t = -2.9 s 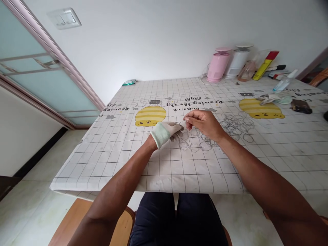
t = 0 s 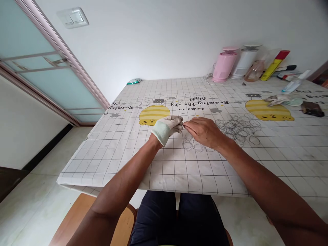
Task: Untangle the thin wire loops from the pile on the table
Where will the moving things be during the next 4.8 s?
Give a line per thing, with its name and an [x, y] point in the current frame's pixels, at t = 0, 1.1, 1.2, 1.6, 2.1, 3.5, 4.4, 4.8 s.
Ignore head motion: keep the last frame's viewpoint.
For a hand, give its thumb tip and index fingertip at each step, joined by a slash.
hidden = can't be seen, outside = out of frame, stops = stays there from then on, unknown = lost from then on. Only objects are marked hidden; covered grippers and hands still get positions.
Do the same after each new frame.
thin wire loop: [182, 124] [189, 121] [187, 119] [186, 116] [192, 117] [183, 126] [188, 121] [187, 119]
left hand: [184, 118]/[181, 120] [187, 124]/[188, 127] [183, 121]/[184, 124] [180, 115]/[180, 118] [191, 121]/[191, 120] [180, 120]/[183, 118] [186, 120]/[185, 127] [184, 118]/[184, 122]
right hand: [187, 127]/[187, 133] [193, 120]/[190, 123] [194, 119]/[191, 122] [196, 117]/[193, 120] [195, 115]/[193, 118] [186, 130]/[183, 133] [193, 120]/[191, 124] [192, 119]/[191, 122]

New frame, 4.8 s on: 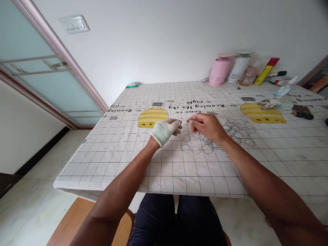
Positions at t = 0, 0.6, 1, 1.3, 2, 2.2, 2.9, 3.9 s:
left hand: [181, 121]/[182, 124] [177, 114]/[179, 121] [182, 119]/[183, 127] [183, 125]/[179, 129] [178, 120]/[179, 120] [180, 121]/[180, 122] [179, 119]/[178, 123] [167, 108]/[170, 115]
right hand: [189, 121]/[188, 125] [185, 128]/[183, 130] [192, 120]/[190, 124] [193, 117]/[191, 121] [186, 126]/[185, 128] [185, 127]/[183, 126] [186, 125]/[186, 129] [189, 120]/[190, 124]

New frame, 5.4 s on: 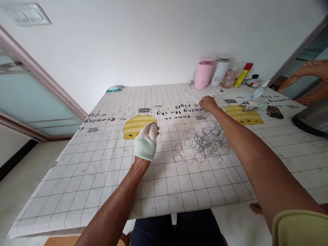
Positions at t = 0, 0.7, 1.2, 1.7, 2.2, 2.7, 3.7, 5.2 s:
small tangle of thin wire loops: hidden [178, 151] [174, 139] [173, 133] [174, 133] [176, 134] [178, 141] [176, 137]
left hand: [155, 125]/[159, 127] [162, 133]/[162, 138] [161, 130]/[163, 136] [164, 130]/[167, 129] [164, 130]/[167, 133] [167, 133]/[169, 135] [176, 142]/[179, 144] [167, 132]/[169, 132]

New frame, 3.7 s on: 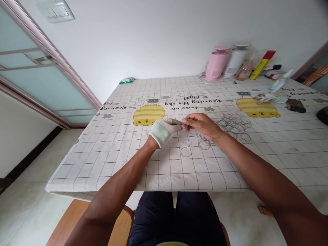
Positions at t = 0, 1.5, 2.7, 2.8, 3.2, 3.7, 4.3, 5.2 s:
left hand: [181, 126]/[184, 128] [173, 116]/[175, 117] [180, 124]/[183, 126] [179, 123]/[183, 125] [177, 122]/[181, 120] [177, 121]/[181, 118] [179, 121]/[183, 123] [183, 119]/[184, 121]
right hand: [184, 121]/[184, 126] [190, 110]/[183, 116] [181, 121]/[185, 128] [181, 120]/[184, 126] [184, 121]/[181, 126] [185, 120]/[179, 119] [184, 120]/[178, 120] [187, 113]/[185, 115]

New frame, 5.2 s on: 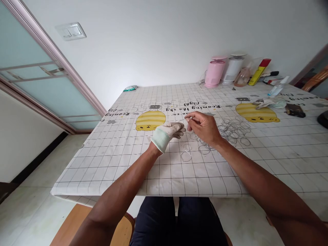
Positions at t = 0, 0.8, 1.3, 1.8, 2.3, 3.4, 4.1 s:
left hand: [182, 124]/[184, 126] [185, 129]/[185, 132] [186, 128]/[185, 131] [181, 125]/[184, 127] [178, 128]/[183, 128] [183, 129]/[185, 131] [186, 129]/[188, 134]
right hand: [186, 119]/[185, 121] [184, 125]/[184, 130] [184, 125]/[183, 130] [186, 122]/[183, 117] [184, 127]/[182, 130] [192, 113]/[190, 117] [183, 121]/[181, 125]

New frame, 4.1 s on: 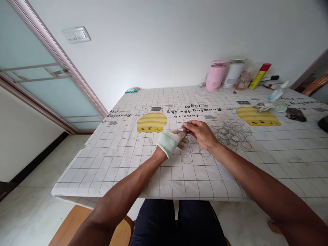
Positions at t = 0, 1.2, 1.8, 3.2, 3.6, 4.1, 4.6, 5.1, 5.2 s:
small tangle of thin wire loops: [185, 132] [180, 128] [179, 128] [180, 126] [179, 126] [179, 131] [179, 127] stops
left hand: [188, 131]/[189, 136] [177, 129]/[180, 135] [177, 129]/[177, 134] [177, 124]/[178, 126] stops
right hand: [184, 124]/[183, 127] [182, 122]/[184, 128] [179, 125]/[183, 129] [183, 123]/[183, 128] [181, 127]/[182, 132] [180, 135]/[180, 136] [182, 126]/[183, 129] [182, 132]/[177, 130] [183, 132]/[177, 130]

